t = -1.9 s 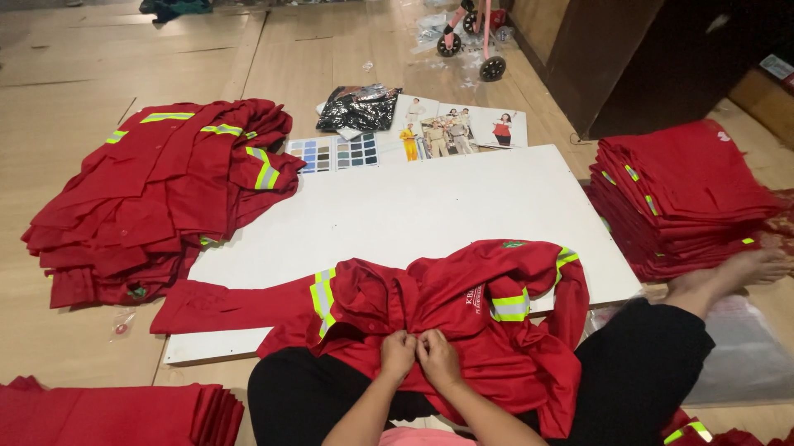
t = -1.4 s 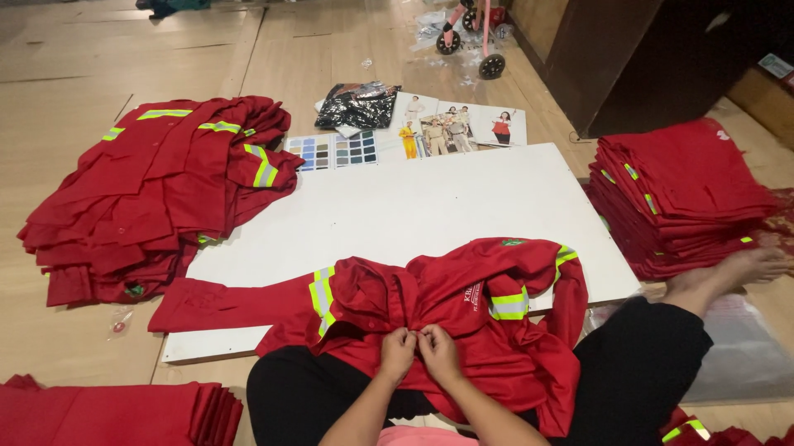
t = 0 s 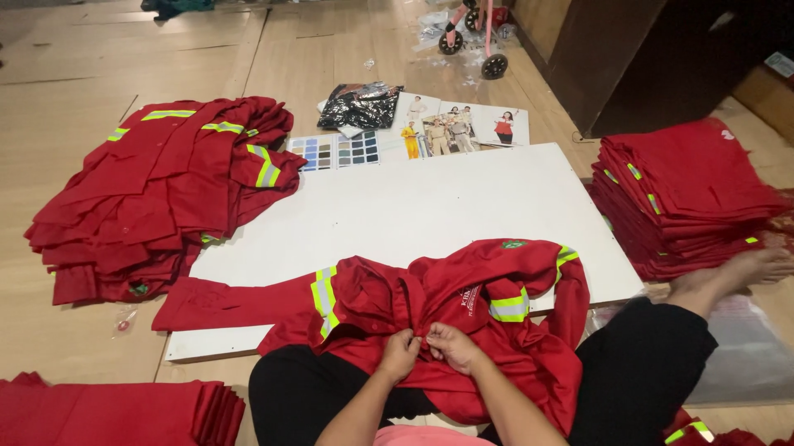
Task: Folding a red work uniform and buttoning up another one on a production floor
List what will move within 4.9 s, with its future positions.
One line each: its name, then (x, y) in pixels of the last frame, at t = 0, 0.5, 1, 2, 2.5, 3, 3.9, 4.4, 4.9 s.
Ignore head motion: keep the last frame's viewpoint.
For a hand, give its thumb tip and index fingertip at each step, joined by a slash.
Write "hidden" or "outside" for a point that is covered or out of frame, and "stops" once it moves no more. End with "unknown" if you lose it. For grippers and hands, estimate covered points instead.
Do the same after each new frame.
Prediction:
red work shirt with reflective stripes: (428, 325) (428, 327) (429, 327) (423, 328) (425, 331) (428, 328) (436, 318) (418, 300) (436, 320)
left hand: (419, 337)/(411, 346) (422, 342)/(416, 344) (424, 342)/(418, 341) (421, 339)/(413, 337) (366, 313)/(362, 288) (350, 315)/(342, 316) (372, 278)/(374, 271) (321, 260)/(312, 255) (351, 282)/(369, 254)
right hand: (424, 339)/(430, 337) (426, 335)/(430, 331) (423, 339)/(427, 333) (420, 337)/(421, 335) (477, 278)/(470, 264) (508, 303)/(510, 294) (486, 277)/(487, 263) (507, 213)/(511, 215) (518, 272)/(521, 263)

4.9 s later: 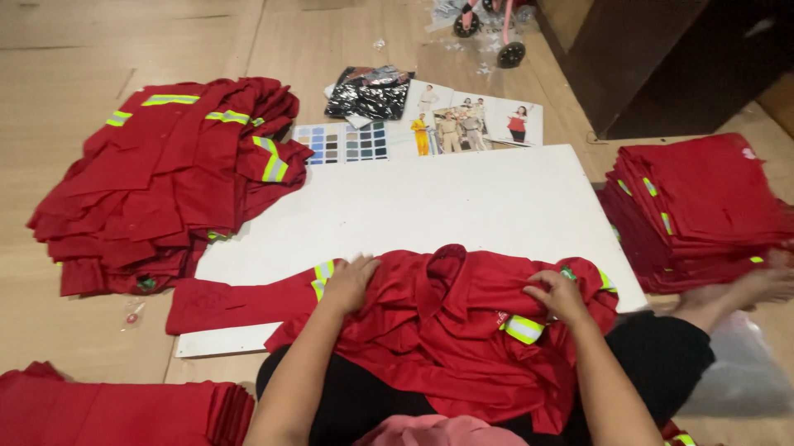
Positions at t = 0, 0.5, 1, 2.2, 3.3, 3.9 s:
red work shirt with reflective stripes: (440, 332) (445, 328) (436, 310) (403, 270) (392, 248) (398, 256)
left hand: (358, 292)/(377, 263) (361, 264)/(358, 268) (345, 269)/(336, 253) (242, 252)/(247, 255) (361, 316)/(360, 318) (299, 311)/(303, 307)
right hand: (524, 288)/(527, 279) (547, 272)/(546, 270) (564, 212)/(563, 209) (557, 214)/(556, 217) (466, 329)/(457, 326) (480, 370)/(471, 359)

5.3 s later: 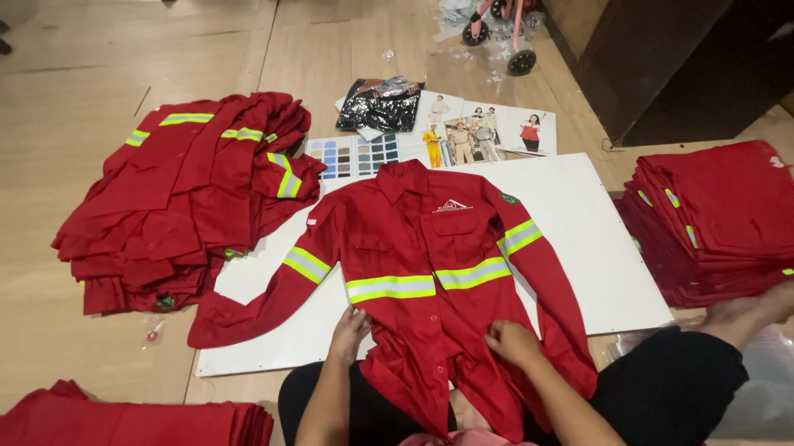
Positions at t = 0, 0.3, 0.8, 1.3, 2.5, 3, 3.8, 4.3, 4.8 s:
red work shirt with reflective stripes: (429, 275) (433, 273) (432, 273) (421, 280) (442, 338) (442, 333) (438, 314) (439, 313) (435, 319)
left hand: (364, 307)/(363, 298) (360, 315)/(360, 310) (449, 387)/(441, 341) (433, 353)/(429, 340) (371, 343)/(357, 327) (460, 374)/(458, 355) (464, 348)/(472, 321) (464, 349)/(470, 320) (460, 357)/(467, 328)
right hand: (486, 337)/(495, 337) (492, 337)/(492, 340) (511, 307)/(501, 304) (469, 381)/(463, 359) (553, 339)/(563, 329) (431, 248)/(426, 243) (425, 209)/(419, 207) (438, 215)/(432, 208) (406, 252)/(420, 253)

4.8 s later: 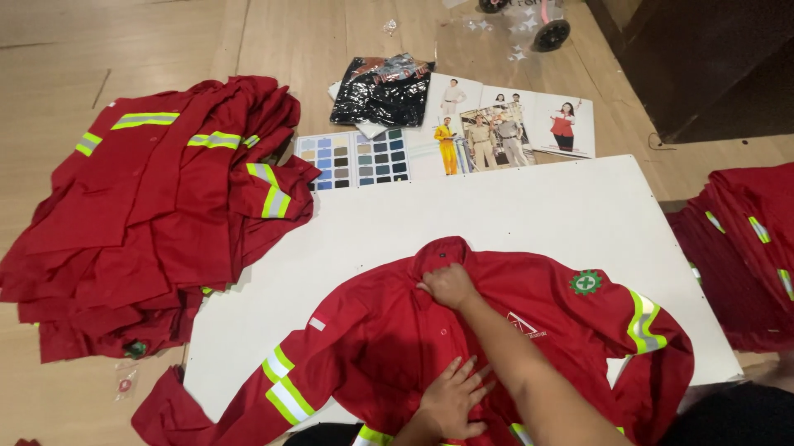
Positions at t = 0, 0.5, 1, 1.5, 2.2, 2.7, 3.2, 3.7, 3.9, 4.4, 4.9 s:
left hand: (486, 429)/(491, 384) (440, 341)/(441, 333) (444, 323)/(446, 325) (442, 320)/(447, 322) (449, 321)/(449, 320) (448, 323)/(446, 319) (452, 325)/(444, 318) (449, 330)/(440, 319) (449, 328)/(441, 323) (453, 327)/(449, 328) (447, 318)/(446, 321)
right hand: (417, 284)/(433, 284) (461, 349)/(466, 335) (457, 321)/(459, 325) (454, 326)/(453, 326) (456, 330)/(455, 328) (458, 323)/(457, 324) (460, 323)/(456, 324) (454, 323)/(453, 322) (456, 326)/(454, 325) (459, 320)/(456, 323) (456, 314)/(459, 316)

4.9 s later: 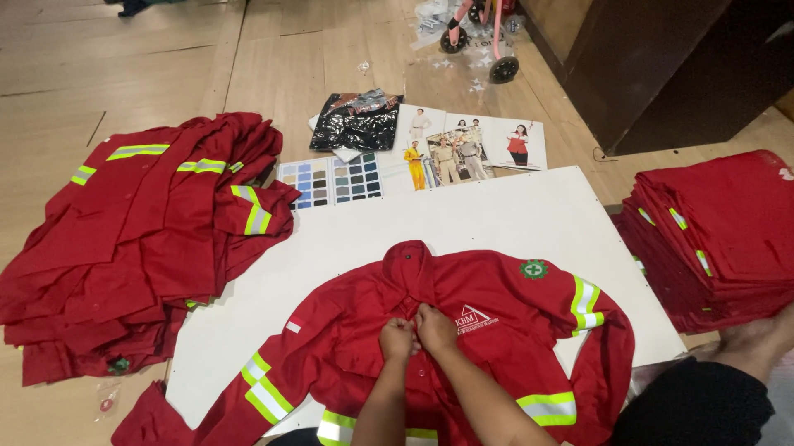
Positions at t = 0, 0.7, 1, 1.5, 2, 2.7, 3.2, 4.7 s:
red work shirt with reflective stripes: (424, 369) (424, 358) (421, 355) (419, 328) (426, 335) (427, 350) (436, 369) (442, 382)
left hand: (411, 322)/(411, 325) (439, 372)/(437, 343) (439, 374)/(438, 345) (441, 381)/(431, 357) (419, 411)/(427, 392) (415, 403)/(423, 387) outside (467, 443)/(465, 409)
right hand: (417, 315)/(420, 318) (384, 259)/(395, 260) (386, 266)/(403, 267) (406, 224)/(408, 213) outside/(456, 399) (463, 424)/(448, 394) outside (423, 302)/(427, 282)

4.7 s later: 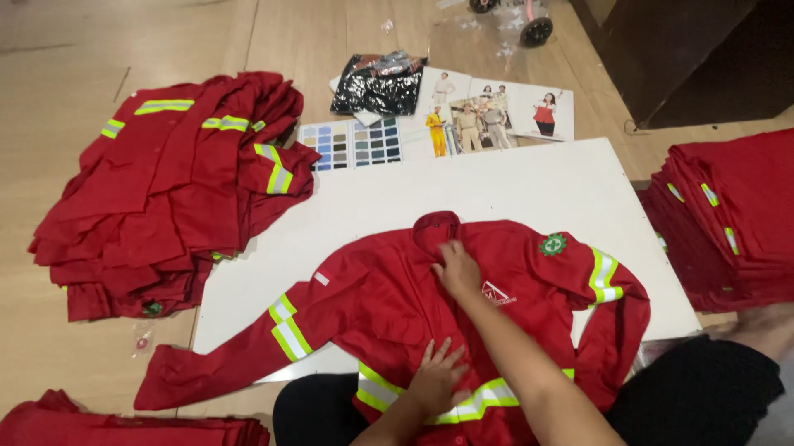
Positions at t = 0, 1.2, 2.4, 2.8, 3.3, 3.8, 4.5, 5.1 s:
left hand: (469, 395)/(470, 366) (437, 296)/(434, 299) (433, 295)/(434, 296) (435, 294)/(433, 297) (435, 295)/(436, 298) (433, 297)/(435, 298) stops
right hand: (436, 266)/(440, 248) (444, 298)/(443, 295) (439, 299)/(437, 296) (438, 304)/(440, 301) (440, 301)/(440, 302) (437, 302)/(437, 302) (436, 296)/(436, 297) (428, 300)/(438, 301)

